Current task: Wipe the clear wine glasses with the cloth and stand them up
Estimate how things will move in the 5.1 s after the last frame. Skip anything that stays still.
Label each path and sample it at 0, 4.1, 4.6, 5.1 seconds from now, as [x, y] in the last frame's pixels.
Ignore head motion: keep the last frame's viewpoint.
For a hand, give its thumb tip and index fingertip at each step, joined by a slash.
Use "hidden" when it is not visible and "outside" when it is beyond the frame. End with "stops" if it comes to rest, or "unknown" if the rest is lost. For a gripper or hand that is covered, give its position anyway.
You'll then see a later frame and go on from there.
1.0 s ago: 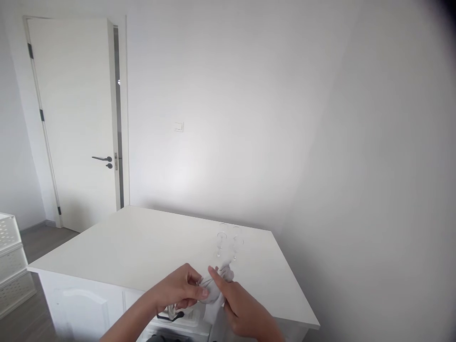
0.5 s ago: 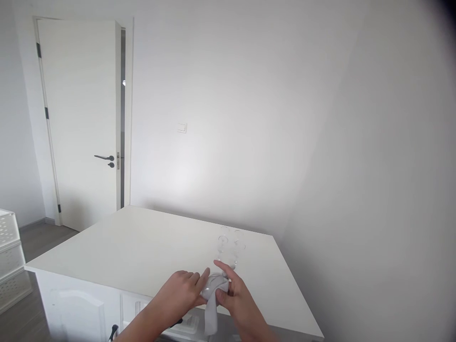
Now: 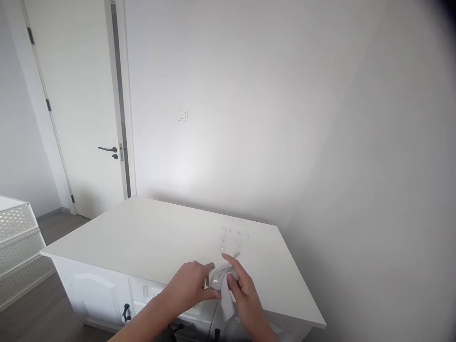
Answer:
light grey cloth: [227, 289] hidden [228, 297] [228, 299]
clear wine glass: [219, 279] hidden [214, 292] [217, 269]

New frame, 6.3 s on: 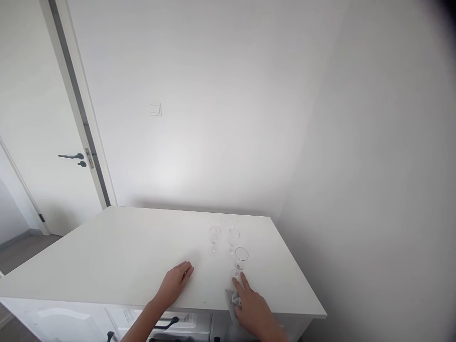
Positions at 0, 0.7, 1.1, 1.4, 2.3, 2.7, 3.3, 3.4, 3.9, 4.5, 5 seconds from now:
light grey cloth: [233, 302] [253, 317] [270, 284] [267, 279] [268, 285] [260, 288] [242, 277] [241, 278] [212, 268] [168, 255] [167, 254]
clear wine glass: [241, 260] [241, 260] [241, 260] [241, 260] [241, 260] [241, 260] [236, 259] [236, 260] [207, 252] [165, 238] [161, 238]
clear wine glass: [214, 237] [214, 237] [214, 237] [214, 237] [214, 237] [214, 237] [215, 237] [214, 236] [162, 248] [137, 242] [137, 240]
clear wine glass: [234, 238] [234, 238] [234, 238] [234, 238] [234, 238] [234, 238] [234, 238] [232, 240] [206, 233] [164, 224] [157, 226]
left hand: [194, 266]/[189, 277] [192, 268]/[183, 278] [192, 267]/[183, 277] [192, 267]/[183, 276] [192, 268]/[185, 279] [196, 263]/[195, 261] [220, 252]/[222, 240] [220, 250]/[223, 241] [169, 262]/[175, 248] [146, 255]/[152, 242] [147, 255]/[152, 244]
right hand: [243, 307]/[234, 279] [257, 307]/[250, 311] [267, 279]/[268, 285] [264, 274]/[267, 281] [264, 272]/[265, 283] [249, 287]/[246, 270] [233, 274]/[228, 261] [233, 273]/[228, 261] [204, 268]/[200, 262] [162, 253]/[165, 251] [160, 254]/[161, 254]

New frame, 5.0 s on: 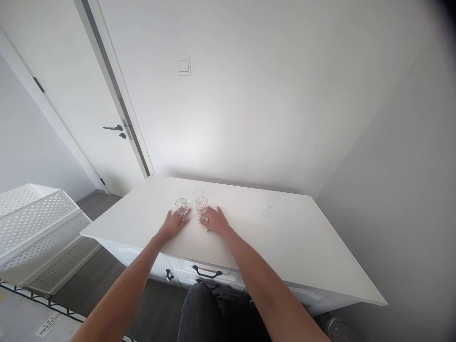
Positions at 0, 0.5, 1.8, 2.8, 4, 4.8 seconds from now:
light grey cloth: [207, 220] [221, 225] [218, 221] [280, 230] [284, 230] [282, 211]
slender clear wine glass: [271, 202] [271, 202] [216, 202] stops
left hand: [189, 219]/[191, 210] [188, 218]/[190, 210] [188, 219]/[192, 214] [177, 223]/[184, 214] [172, 223]/[166, 219] [172, 223]/[166, 218]
right hand: [201, 219]/[201, 220] [219, 226]/[217, 215] [217, 221]/[214, 211] [279, 225]/[276, 221] [284, 220]/[290, 227] [276, 200]/[280, 205]

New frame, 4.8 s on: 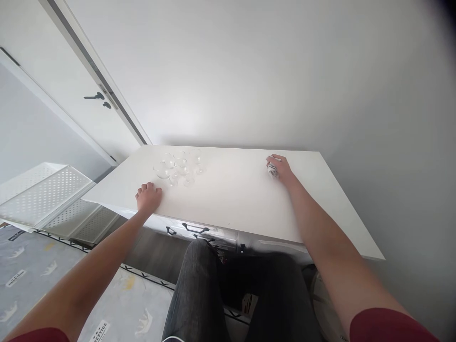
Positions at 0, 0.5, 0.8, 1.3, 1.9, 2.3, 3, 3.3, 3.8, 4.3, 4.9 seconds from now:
light grey cloth: [272, 170] [276, 185] [275, 186] [262, 164] [255, 171] [256, 172] [265, 155] [272, 152] [264, 167] [259, 163] [257, 167]
left hand: [157, 188]/[152, 185] [156, 189]/[152, 185] [156, 188]/[152, 185] [156, 188]/[152, 185] [155, 188]/[151, 185] [155, 188]/[151, 185] [155, 188]/[151, 185] [156, 188]/[151, 185] [155, 188]/[151, 185] [151, 190]/[151, 190] [206, 170]/[206, 171]
right hand: [265, 157]/[271, 163] [261, 178]/[267, 182] [261, 177]/[264, 182] [275, 150]/[271, 156] [271, 153]/[273, 160] [264, 160]/[267, 161] [276, 153]/[281, 154] [275, 158]/[283, 157] [273, 158]/[270, 153] [267, 156]/[266, 154] [264, 159]/[264, 156]

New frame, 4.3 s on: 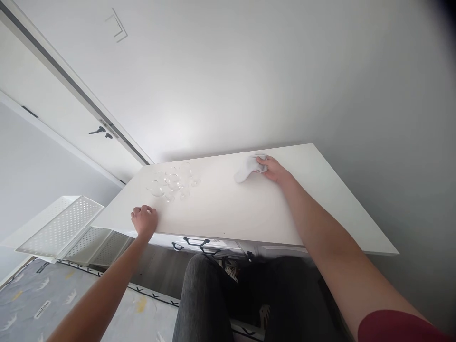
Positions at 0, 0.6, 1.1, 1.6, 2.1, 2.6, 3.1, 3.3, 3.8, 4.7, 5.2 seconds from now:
light grey cloth: [249, 166] [249, 170] [248, 170] [259, 154] [255, 157] [249, 158] [252, 156] stops
slender clear wine glass: [192, 177] [192, 177] [192, 177] [230, 154] [236, 158] [239, 160] [241, 160] [241, 161] [241, 161] [245, 160] [245, 160]
left hand: [151, 209]/[152, 209] [197, 183]/[199, 183] [187, 177]/[189, 178] [233, 155]/[230, 151] [240, 159]/[236, 153] [241, 160]/[245, 156] [244, 162]/[246, 154] [241, 159]/[243, 154] [241, 159]/[244, 155] [248, 163]/[247, 156] [247, 163]/[247, 154]
right hand: [255, 159]/[255, 156] [253, 161]/[254, 159] [253, 162]/[254, 159] [261, 151]/[261, 152] [253, 156]/[256, 151] [243, 163]/[245, 148] [249, 159]/[249, 150] [250, 158]/[248, 151] [250, 157]/[251, 152] [248, 161]/[250, 152] [249, 161]/[250, 152]

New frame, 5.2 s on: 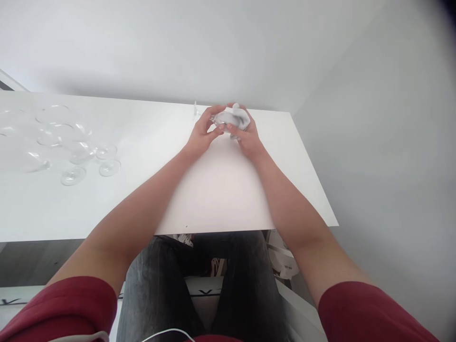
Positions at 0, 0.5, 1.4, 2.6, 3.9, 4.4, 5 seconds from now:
light grey cloth: [235, 120] [248, 117] [236, 112] [236, 116] [226, 111] [241, 119] [220, 116]
slender clear wine glass: [220, 120] [232, 126] [228, 114] [230, 125] [229, 116] [235, 126] [229, 112]
left hand: [227, 126]/[227, 109] [220, 117]/[229, 137] [225, 123]/[225, 133] [231, 133]/[225, 144] [226, 125]/[224, 137] [232, 138]/[229, 148] [227, 126]/[223, 125]
right hand: [230, 124]/[229, 108] [246, 113]/[244, 111] [253, 103]/[235, 102] [237, 117]/[232, 108] [238, 113]/[224, 106] [244, 114]/[239, 112] [227, 118]/[224, 114]

